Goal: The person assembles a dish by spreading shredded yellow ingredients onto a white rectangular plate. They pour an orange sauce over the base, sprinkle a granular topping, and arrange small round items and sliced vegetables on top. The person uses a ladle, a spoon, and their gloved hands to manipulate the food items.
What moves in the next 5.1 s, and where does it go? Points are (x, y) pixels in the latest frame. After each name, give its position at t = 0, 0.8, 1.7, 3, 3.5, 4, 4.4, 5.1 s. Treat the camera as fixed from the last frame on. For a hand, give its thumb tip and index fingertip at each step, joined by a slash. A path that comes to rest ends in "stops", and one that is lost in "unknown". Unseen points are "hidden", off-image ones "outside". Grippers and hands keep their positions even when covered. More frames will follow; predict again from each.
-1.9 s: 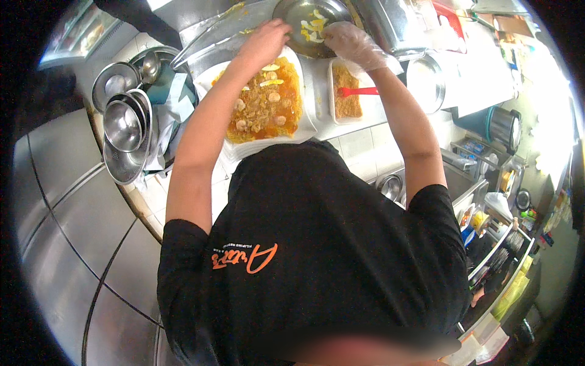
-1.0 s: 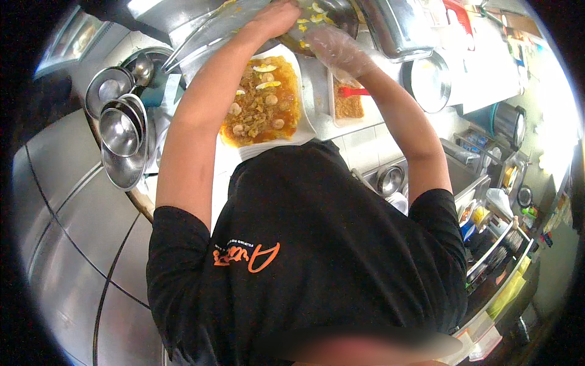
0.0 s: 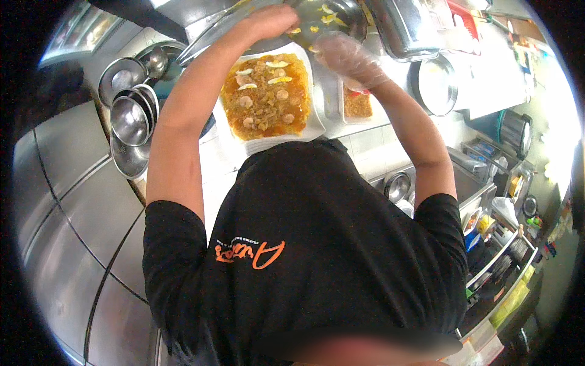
boiled egg wedge: (294, 31) (270, 66) (250, 96) hidden hidden (246, 95) stops
boiled egg wedge: (314, 49) (284, 85) (279, 95) stops
boiled egg wedge: hidden hidden hidden hidden (325, 19) (282, 24) (239, 89) (236, 106)
boiled egg wedge: hidden hidden hidden hidden (335, 33) (329, 33) (326, 27) (322, 26)
left hand: (289, 29)/(286, 28) (252, 70)/(254, 64) (241, 97)/(244, 90) (323, 16)/(324, 13) (318, 20)/(319, 16) (279, 30)/(279, 18) (236, 93)/(233, 81) (233, 112)/(230, 101)
right hand: (320, 53)/(321, 47) (296, 88)/(298, 83) (298, 105)/(294, 99) (344, 28)/(345, 22) (338, 32)/(337, 26) (334, 33)/(332, 26) (330, 31)/(327, 23) (325, 26)/(328, 23)

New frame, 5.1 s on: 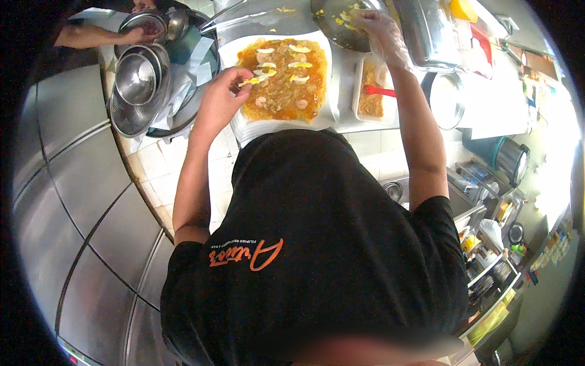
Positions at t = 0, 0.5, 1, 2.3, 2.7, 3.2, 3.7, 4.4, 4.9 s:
boiled egg wedge: (253, 81) (267, 87) stops
boiled egg wedge: (351, 23) (298, 92) stops
boiled egg wedge: hidden hidden hidden hidden (324, 32) hidden hidden (260, 107) (260, 107)
boiled egg wedge: hidden hidden hidden (339, 43) (340, 44) hidden hidden (305, 105) (305, 105)
left hand: (249, 87)/(248, 75) (261, 90)/(263, 82) (298, 53)/(299, 44) (324, 37)/(323, 35) (316, 35)/(318, 28) (257, 113)/(260, 103) (262, 105)/(262, 97) (234, 82)/(233, 74) (214, 95)/(212, 88)
right hand: (355, 23)/(357, 21) (308, 92)/(306, 83) (351, 41)/(350, 32) (349, 45)/(344, 36) (344, 50)/(341, 42) (319, 109)/(302, 98) (317, 110)/(302, 102) (332, 25)/(333, 18) (330, 40)/(330, 31)

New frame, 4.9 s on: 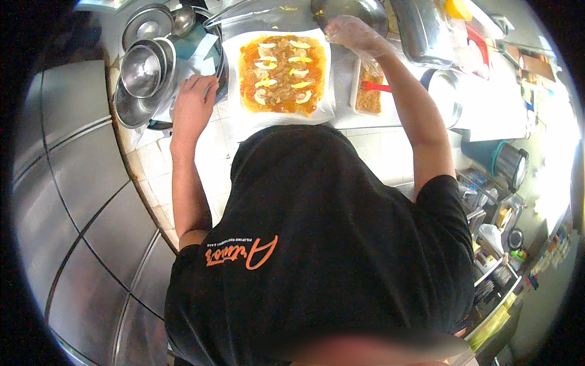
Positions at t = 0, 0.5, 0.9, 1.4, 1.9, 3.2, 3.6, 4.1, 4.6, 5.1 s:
bunch of chopped green onions: hidden hidden hidden hidden hidden hidden hidden hidden (519, 86) (474, 113)
left hand: (214, 86)/(213, 80) (220, 92)/(218, 85) (228, 86)/(227, 79) (226, 97)/(224, 89) (372, 105)/(376, 98) (460, 145)/(455, 148) (445, 159)/(443, 165) (461, 202)/(459, 206) (444, 203)/(440, 202) (407, 171)/(402, 168)
right hand: (327, 39)/(328, 31) (310, 94)/(306, 87) (312, 91)/(311, 87) (316, 96)/(309, 88) (420, 144)/(415, 139) (501, 162)/(499, 162) (525, 101)/(525, 99) (514, 84)/(512, 82) (524, 88)/(520, 82) (476, 111)/(470, 108)

